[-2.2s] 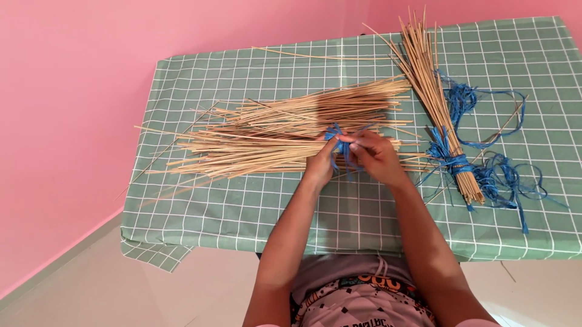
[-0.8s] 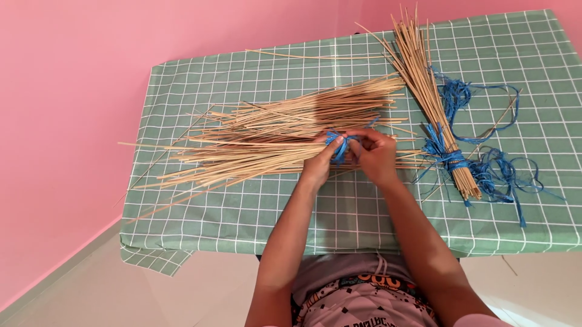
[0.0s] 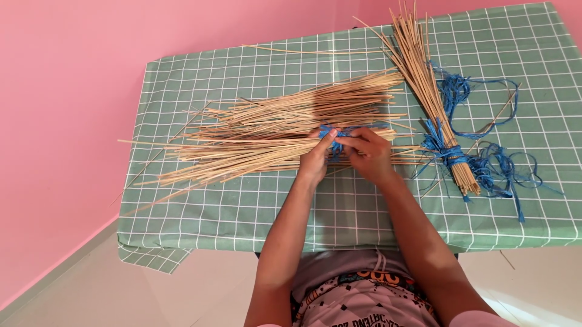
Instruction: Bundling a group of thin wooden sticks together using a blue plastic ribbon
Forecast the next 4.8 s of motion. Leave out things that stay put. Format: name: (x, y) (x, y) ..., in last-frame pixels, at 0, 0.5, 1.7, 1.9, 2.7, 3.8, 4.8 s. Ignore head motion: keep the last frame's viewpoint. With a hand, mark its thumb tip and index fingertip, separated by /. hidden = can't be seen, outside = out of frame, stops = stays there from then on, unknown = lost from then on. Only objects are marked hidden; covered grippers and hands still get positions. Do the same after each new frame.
stick bundle tied with blue ribbon: (277, 152) (275, 152) (277, 152) (276, 150) (263, 141) (304, 117) (405, 102)
left hand: (338, 132)/(339, 131) (335, 131)/(336, 131) (348, 143)/(348, 143) (343, 140)/(344, 140) (338, 138)/(335, 135) (375, 141)/(375, 125) (289, 134)/(287, 155)
right hand: (345, 141)/(339, 140) (340, 140)/(338, 137) (354, 147)/(352, 139) (350, 151)/(352, 139) (362, 135)/(358, 132) (366, 168)/(367, 138) (393, 143)/(406, 119)

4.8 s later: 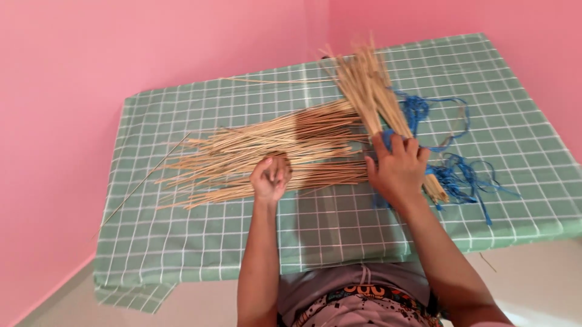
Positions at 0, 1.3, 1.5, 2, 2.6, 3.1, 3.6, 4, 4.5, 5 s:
stick bundle tied with blue ribbon: (373, 123) (374, 131) (374, 131) (370, 126) (392, 124) (398, 125) stops
stick bundle tied with blue ribbon: (400, 123) (400, 123) (400, 123) (395, 120) (405, 117) (416, 123) stops
left hand: (269, 158)/(269, 179) (274, 146)/(286, 165) (252, 146)/(267, 163) (270, 147)/(285, 164) (268, 147)/(285, 165) (261, 149)/(280, 171) (263, 149)/(282, 170) (266, 150)/(284, 170) (266, 149)/(290, 163) (277, 147)/(298, 154)
right hand: (366, 160)/(375, 138) (306, 168)/(295, 164) (319, 148)/(317, 143) (353, 140)/(357, 118) (391, 139)/(389, 118) (338, 157)/(328, 146) (347, 140)/(343, 142) (377, 123)/(374, 126) (409, 124)/(409, 121) (348, 141)/(341, 141)

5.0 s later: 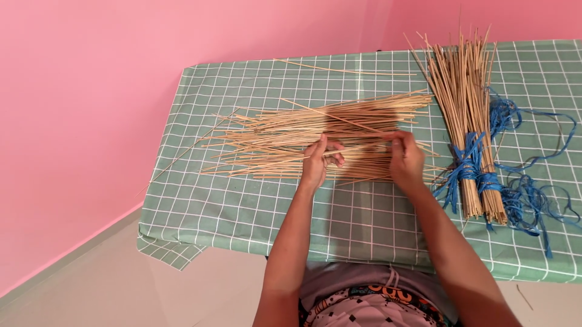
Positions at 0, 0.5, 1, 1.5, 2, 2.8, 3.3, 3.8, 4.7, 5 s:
left hand: (322, 135)/(342, 145) (320, 134)/(338, 146) (323, 135)/(339, 149) (324, 136)/(339, 151) (325, 135)/(343, 140) (331, 137)/(344, 143) (323, 135)/(340, 142) (316, 133)/(342, 147) (316, 134)/(341, 147) (317, 134)/(333, 130)
right hand: (398, 140)/(391, 139) (399, 145)/(386, 134) (391, 147)/(389, 134) (413, 135)/(409, 134) (437, 129)/(434, 127) (384, 144)/(380, 145) (386, 143)/(400, 125) (386, 143)/(385, 140) (389, 144)/(392, 145) (397, 139)/(397, 138)

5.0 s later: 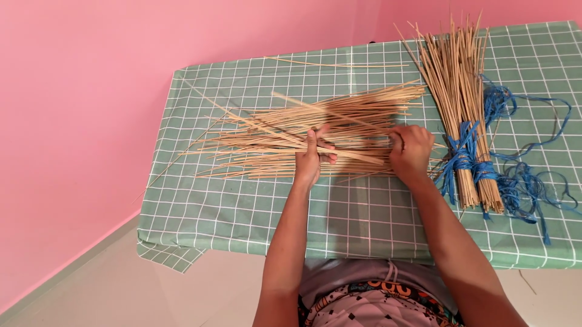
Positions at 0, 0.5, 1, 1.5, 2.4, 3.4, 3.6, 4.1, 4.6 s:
left hand: (310, 132)/(326, 127) (317, 134)/(321, 121) (320, 135)/(327, 140) (301, 130)/(315, 132) (318, 134)/(324, 141) (301, 130)/(322, 141) (299, 130)/(321, 142) (304, 130)/(328, 145) (312, 132)/(331, 136)
right hand: (391, 132)/(391, 132) (386, 146)/(371, 138) (369, 147)/(370, 145) (386, 140)/(422, 108) (376, 161)/(372, 126) (375, 150)/(369, 127) (373, 152)/(373, 138) (389, 135)/(390, 135) (391, 138)/(387, 138)

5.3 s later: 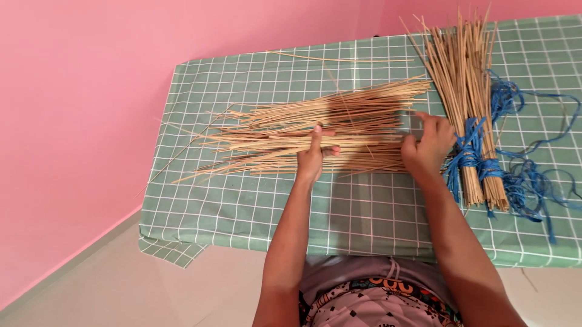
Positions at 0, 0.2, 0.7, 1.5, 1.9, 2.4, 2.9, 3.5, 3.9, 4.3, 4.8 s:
right hand: (413, 139)/(417, 116) (417, 134)/(434, 109) (403, 145)/(425, 111) (400, 145)/(422, 110) (388, 149)/(406, 113) (380, 152)/(398, 117) (395, 146)/(417, 111) (394, 149)/(415, 113) (385, 149)/(404, 114) (388, 149)/(407, 115) (383, 145)/(387, 120)

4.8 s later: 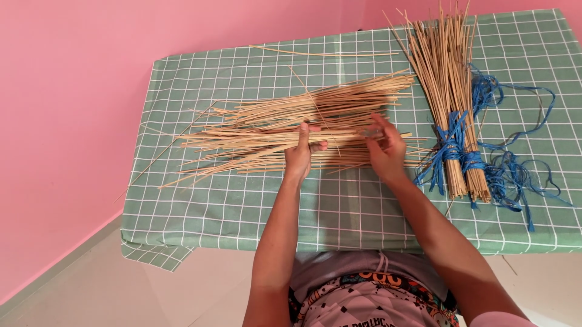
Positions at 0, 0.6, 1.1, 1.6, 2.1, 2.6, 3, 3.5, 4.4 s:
single thin wooden stick: (315, 102) (310, 100) (358, 90) (453, 71) (414, 104) (402, 107) (374, 116) hidden hidden
right hand: (370, 139)/(373, 114) (315, 110)/(323, 105) (336, 91)/(324, 72) (384, 78)/(383, 82) (351, 119)/(357, 116) (417, 99)/(445, 96) (406, 102)/(424, 99) (366, 114)/(373, 114) (363, 136)/(364, 135)

